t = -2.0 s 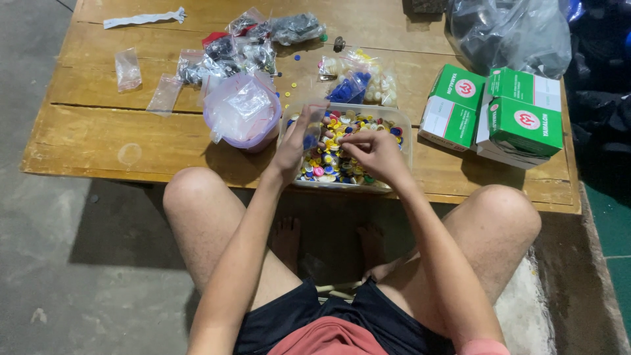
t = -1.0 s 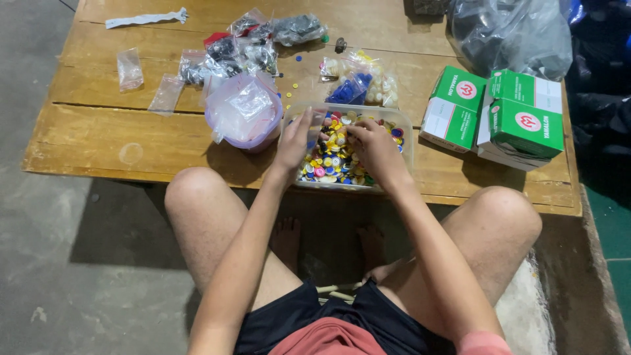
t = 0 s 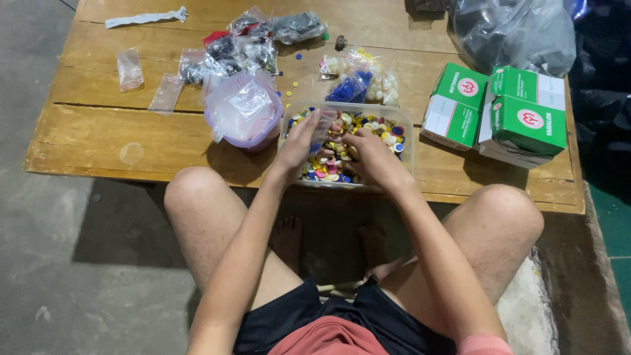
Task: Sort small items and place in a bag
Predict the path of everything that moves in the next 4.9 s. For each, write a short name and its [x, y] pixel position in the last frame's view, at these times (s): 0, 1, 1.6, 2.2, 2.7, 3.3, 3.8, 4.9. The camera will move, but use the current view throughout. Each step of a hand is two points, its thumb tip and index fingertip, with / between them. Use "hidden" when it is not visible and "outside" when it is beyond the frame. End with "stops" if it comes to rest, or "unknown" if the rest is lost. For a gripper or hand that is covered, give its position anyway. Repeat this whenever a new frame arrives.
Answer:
small clear plastic bag: [321, 130] [323, 129] [325, 128] [329, 131] [335, 141] [321, 132] [324, 132] [327, 132]
left hand: [317, 110]/[333, 113] [325, 116]/[334, 113] [336, 121]/[338, 116] [347, 125]/[342, 115] [356, 150]/[353, 119] [316, 110]/[336, 110] [321, 114]/[337, 114] [328, 119]/[339, 116]
right hand: [344, 166]/[342, 147] [360, 150]/[359, 148] [351, 150]/[352, 148] [361, 133]/[355, 126] [357, 134]/[359, 127] [363, 149]/[361, 146] [361, 160]/[356, 153] [352, 136]/[350, 131]

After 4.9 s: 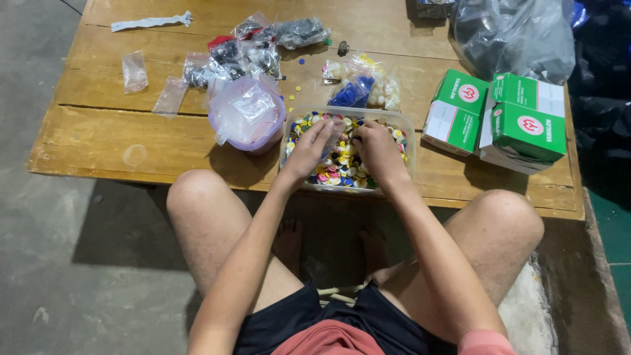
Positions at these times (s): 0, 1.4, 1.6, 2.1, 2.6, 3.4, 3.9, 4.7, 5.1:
left hand: [332, 124]/[343, 121] [318, 115]/[334, 117] [341, 132]/[329, 113] [333, 123]/[320, 107] [338, 127]/[325, 114] [328, 121]/[330, 120] [320, 114]/[331, 119] [346, 141]/[344, 128] [349, 138]/[342, 123]
right hand: [355, 141]/[353, 136] [356, 154]/[366, 136] [349, 163]/[355, 139] [374, 139]/[361, 124] [350, 152]/[345, 137] [351, 168]/[356, 144] [356, 160]/[353, 147] [352, 150]/[352, 137] [369, 152]/[362, 147]

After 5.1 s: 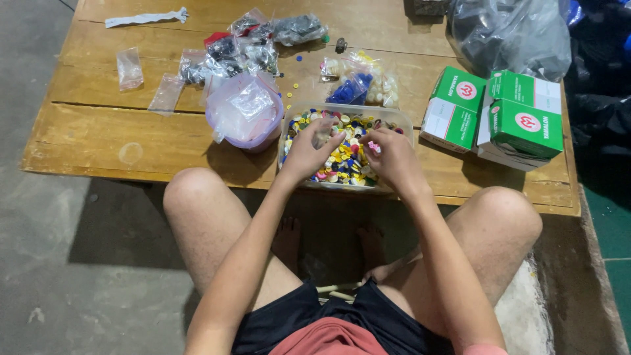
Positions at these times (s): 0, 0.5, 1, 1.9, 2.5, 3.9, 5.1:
small clear plastic bag: [323, 135] [331, 146] [322, 139] [326, 138] [335, 141] [319, 130] [311, 129]
left hand: [346, 135]/[339, 120] [345, 158]/[345, 138] [344, 142]/[339, 132] [340, 147]/[336, 130] [349, 139]/[351, 135] [310, 112]/[332, 116] [298, 109]/[324, 103]
right hand: [366, 150]/[359, 144] [354, 163]/[351, 156] [353, 155]/[344, 141] [361, 143]/[359, 140] [359, 135]/[355, 124] [353, 154]/[353, 134] [357, 149]/[353, 144]

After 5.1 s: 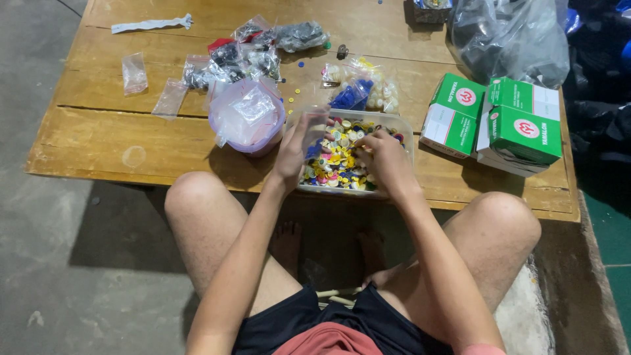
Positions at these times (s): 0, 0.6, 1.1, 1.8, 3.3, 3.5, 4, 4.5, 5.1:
small clear plastic bag: [314, 133] [315, 132] [317, 130] [317, 128] [312, 120] [314, 123] [314, 125] [321, 119] [341, 115]
left hand: [302, 113]/[327, 108] [302, 112]/[327, 111] [315, 114]/[329, 110] [313, 118]/[325, 111] [308, 105]/[320, 107] [305, 104]/[323, 105] [302, 104]/[320, 107] [323, 100]/[325, 108] [356, 107]/[353, 100]
right hand: [360, 154]/[356, 148] [348, 163]/[348, 156] [360, 159]/[358, 142] [366, 153]/[361, 144] [364, 145]/[360, 133] [377, 155]/[371, 149] [385, 159]/[378, 151] [373, 171]/[373, 166] [364, 171]/[356, 160]

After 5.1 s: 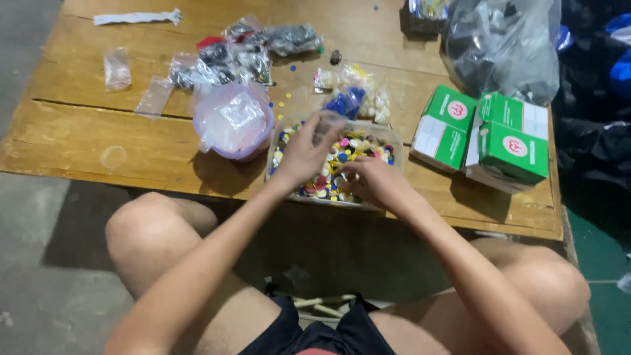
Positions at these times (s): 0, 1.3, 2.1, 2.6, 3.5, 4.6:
small clear plastic bag: [326, 131] [336, 136] [344, 144] [341, 131] [330, 128] [320, 130]
left hand: [342, 125]/[340, 116] [351, 145]/[342, 119] [359, 157]/[352, 128] [355, 135]/[344, 109] [336, 117]/[341, 124] [341, 116]/[332, 122]
right hand: [349, 188]/[341, 176] [339, 190]/[333, 183] [369, 135]/[366, 123] [377, 128]/[370, 122] [353, 174]/[350, 171] [391, 157]/[391, 152]

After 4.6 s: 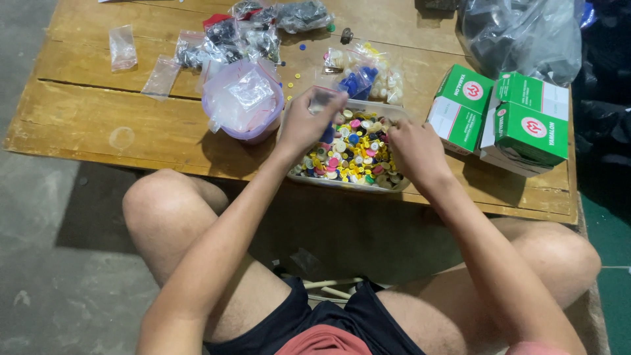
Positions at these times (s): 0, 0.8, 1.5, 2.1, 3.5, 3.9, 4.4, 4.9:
small clear plastic bag: [324, 110] [352, 127] [313, 90] [317, 110] [330, 117] [347, 128] [341, 115] [344, 114]
left hand: [346, 95]/[337, 102] [371, 144]/[361, 116] [335, 74]/[318, 76] [323, 100]/[324, 113] [345, 113]/[344, 120] [365, 128]/[361, 117] [355, 120]/[355, 103] [358, 119]/[359, 104]
right hand: [397, 142]/[396, 137] [380, 121]/[378, 108] [365, 150]/[362, 142] [328, 172]/[319, 167] [352, 138]/[348, 127] [371, 133]/[362, 121] [372, 126]/[365, 113] [366, 126]/[357, 120]

